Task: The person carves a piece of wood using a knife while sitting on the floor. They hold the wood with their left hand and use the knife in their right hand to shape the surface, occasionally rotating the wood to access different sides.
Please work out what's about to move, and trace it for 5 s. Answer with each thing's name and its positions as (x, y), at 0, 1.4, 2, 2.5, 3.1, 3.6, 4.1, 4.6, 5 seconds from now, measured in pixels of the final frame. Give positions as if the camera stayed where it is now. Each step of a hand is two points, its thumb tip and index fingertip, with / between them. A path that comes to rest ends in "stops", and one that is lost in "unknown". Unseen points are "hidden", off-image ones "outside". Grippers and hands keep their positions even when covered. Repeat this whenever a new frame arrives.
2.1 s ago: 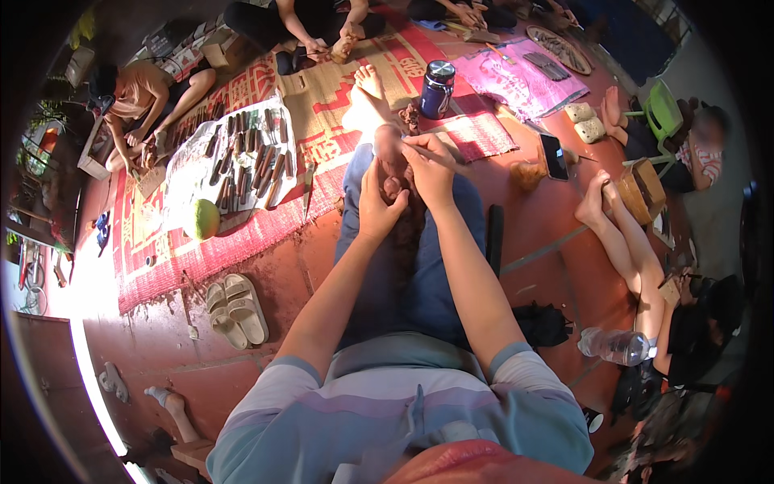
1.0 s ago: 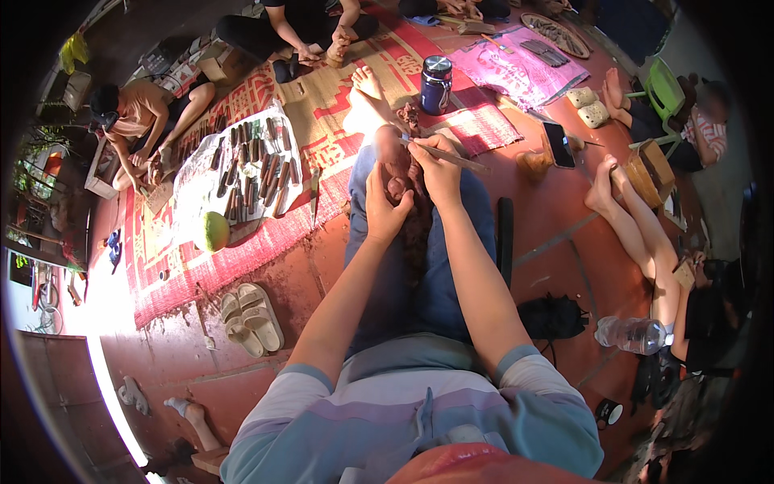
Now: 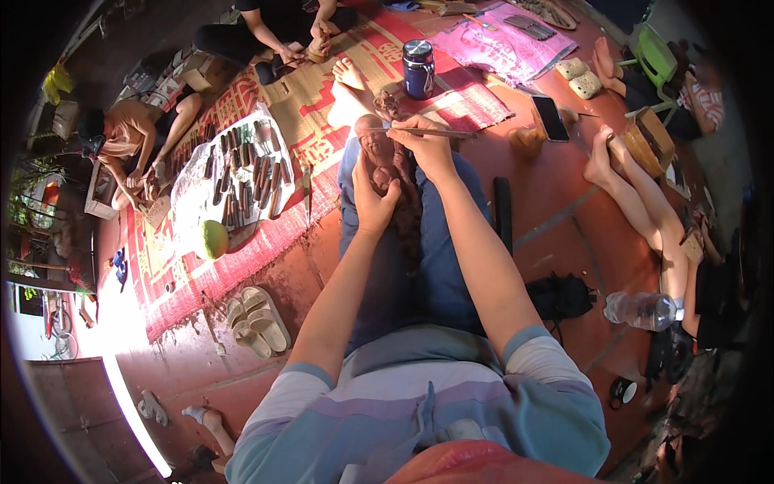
flat metal carving knife: (429, 132) (529, 194) (536, 202) (446, 197) (462, 195) (502, 213) (500, 217) (512, 211) (489, 205)
left hand: (397, 183)/(363, 151) (438, 287)/(430, 246) (415, 271)/(422, 256) (371, 187)/(368, 175) (378, 194)/(365, 175) (409, 171)/(371, 141) (397, 178)/(360, 155) (388, 181)/(354, 161) (384, 182)/(359, 168)
right hand: (391, 132)/(395, 129) (507, 177)/(516, 176) (523, 184)/(520, 187) (424, 189)/(431, 186) (430, 188)/(440, 189) (480, 203)/(481, 209) (474, 205)/(474, 207) (499, 201)/(496, 204) (467, 195)/(468, 193)

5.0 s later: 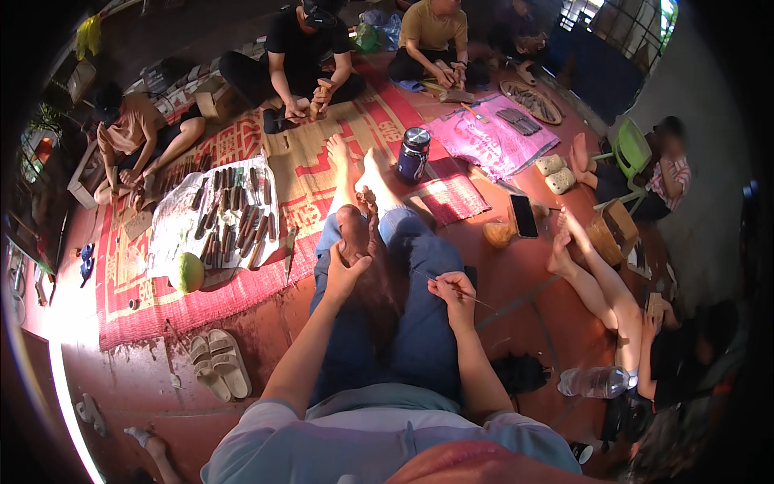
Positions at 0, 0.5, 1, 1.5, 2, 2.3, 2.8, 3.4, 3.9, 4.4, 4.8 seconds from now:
carved wooden figurine: (365, 261) (381, 256) (365, 262) (369, 257) (375, 253) (389, 241) (379, 241) (383, 240) (383, 234) stops
flat metal carving knife: (460, 292) (466, 306) (442, 307) (457, 294) (462, 298) (457, 287) (450, 261) (427, 212) (413, 208) (422, 204) (428, 211)
left hand: (367, 259)/(345, 241) (385, 258)/(361, 235) (366, 262)/(344, 241) (372, 254)/(354, 235) (377, 254)/(361, 230) (390, 241)/(385, 212) (344, 214)/(370, 217) (365, 214)/(381, 216) (358, 216)/(371, 223) (359, 216)/(374, 222) (361, 212)/(375, 229)
right hand: (441, 281)/(442, 280) (439, 291)/(445, 292) (415, 295)/(421, 292) (445, 282)/(439, 274) (445, 285)/(445, 277) (443, 285)/(437, 281) (430, 255)/(431, 250) (404, 228)/(408, 226) (398, 230)/(400, 225) (402, 230)/(406, 224) (401, 232)/(407, 227)

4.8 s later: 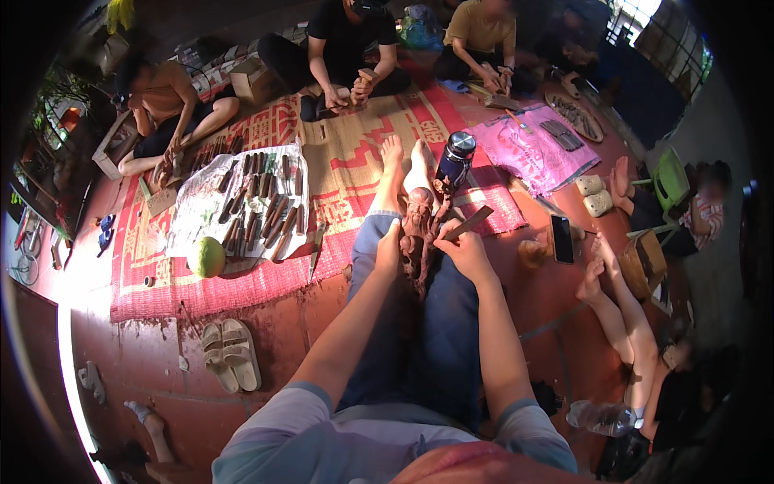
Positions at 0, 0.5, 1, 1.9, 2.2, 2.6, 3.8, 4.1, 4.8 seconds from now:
flat metal carving knife: (467, 225) (458, 223) (456, 225) (477, 231) (476, 233) (463, 231) (462, 227) (450, 215) (454, 222)
left hand: (395, 217)/(408, 236) (394, 222)/(407, 223) stops

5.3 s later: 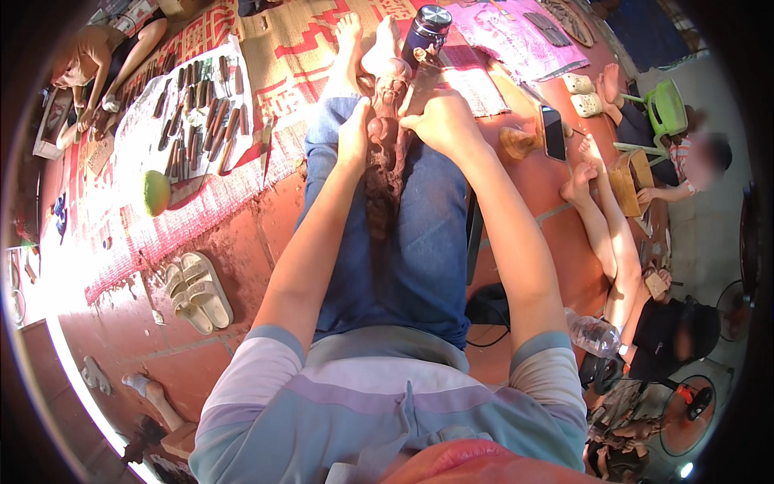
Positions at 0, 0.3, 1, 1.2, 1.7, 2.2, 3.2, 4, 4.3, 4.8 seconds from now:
flat metal carving knife: (420, 94) (429, 99) (435, 109) (438, 115) (402, 88) (399, 91) (437, 114) stops
left hand: (365, 101)/(375, 105) (364, 101)/(371, 104) (361, 102)/(372, 108) (362, 101)/(369, 105) (355, 99)/(369, 110) (353, 101)/(366, 108) (351, 99)/(362, 120) (353, 98)/(362, 120) (349, 100)/(362, 114) (355, 98)/(366, 117)

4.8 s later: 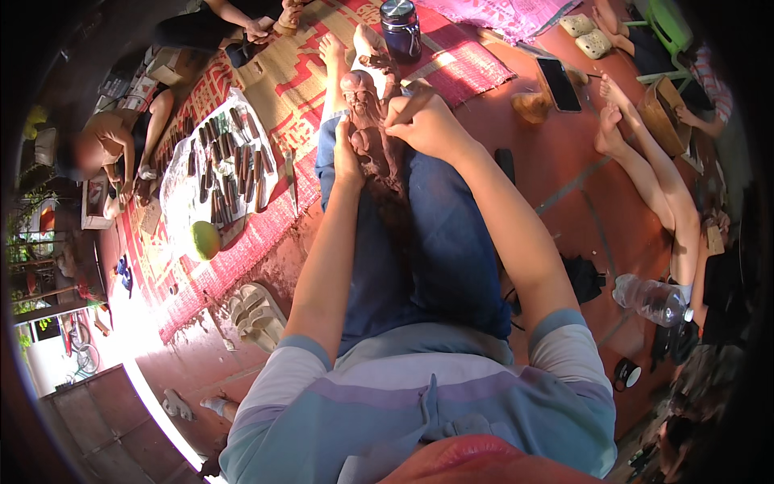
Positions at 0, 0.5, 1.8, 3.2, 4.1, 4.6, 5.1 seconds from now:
flat metal carving knife: (408, 109) (433, 102) (430, 123) (404, 130) (433, 174) (424, 183) (426, 181)
left hand: (343, 116)/(359, 131) (343, 116)/(365, 116) stops
right hand: (391, 128)/(393, 125) (400, 132)/(407, 128) (403, 138)/(412, 132) (392, 134)/(396, 128) (387, 155)/(395, 157) stops

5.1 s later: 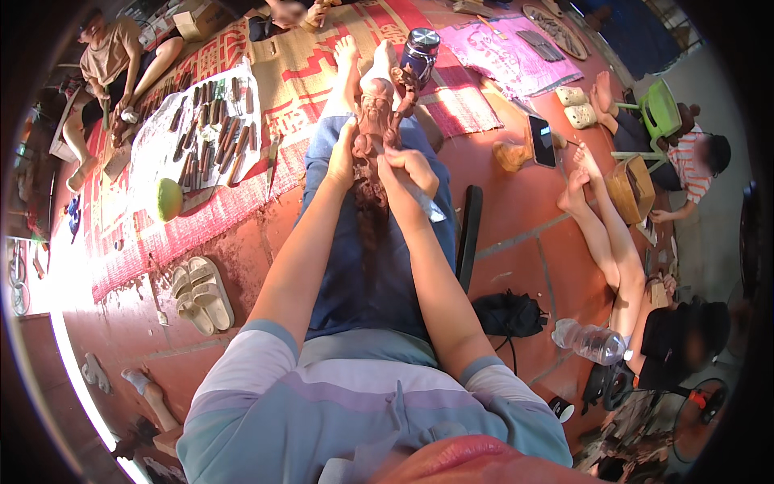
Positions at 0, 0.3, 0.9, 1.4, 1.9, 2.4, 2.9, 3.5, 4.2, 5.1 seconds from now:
flat metal carving knife: (415, 191) (417, 192) (413, 199) (413, 175) (397, 198) (409, 192) (412, 196) (398, 200) (382, 207) (401, 195)
left hand: (350, 121)/(366, 126) (350, 123)/(367, 126) (347, 122)/(365, 125) (348, 122)/(367, 124) (347, 124)/(366, 127) (350, 124)/(369, 127) (347, 120)/(367, 122) (355, 120)/(363, 138) (337, 127)/(359, 131) (345, 120)/(354, 139)
right hand: (382, 159)/(390, 162) (383, 162)/(392, 165) (382, 164)/(389, 169) (382, 147)/(390, 148) (374, 167)/(381, 169) (380, 162)/(387, 165) (382, 162)/(388, 164) (378, 164)/(384, 165) (367, 173)/(371, 173) (375, 165)/(382, 165)

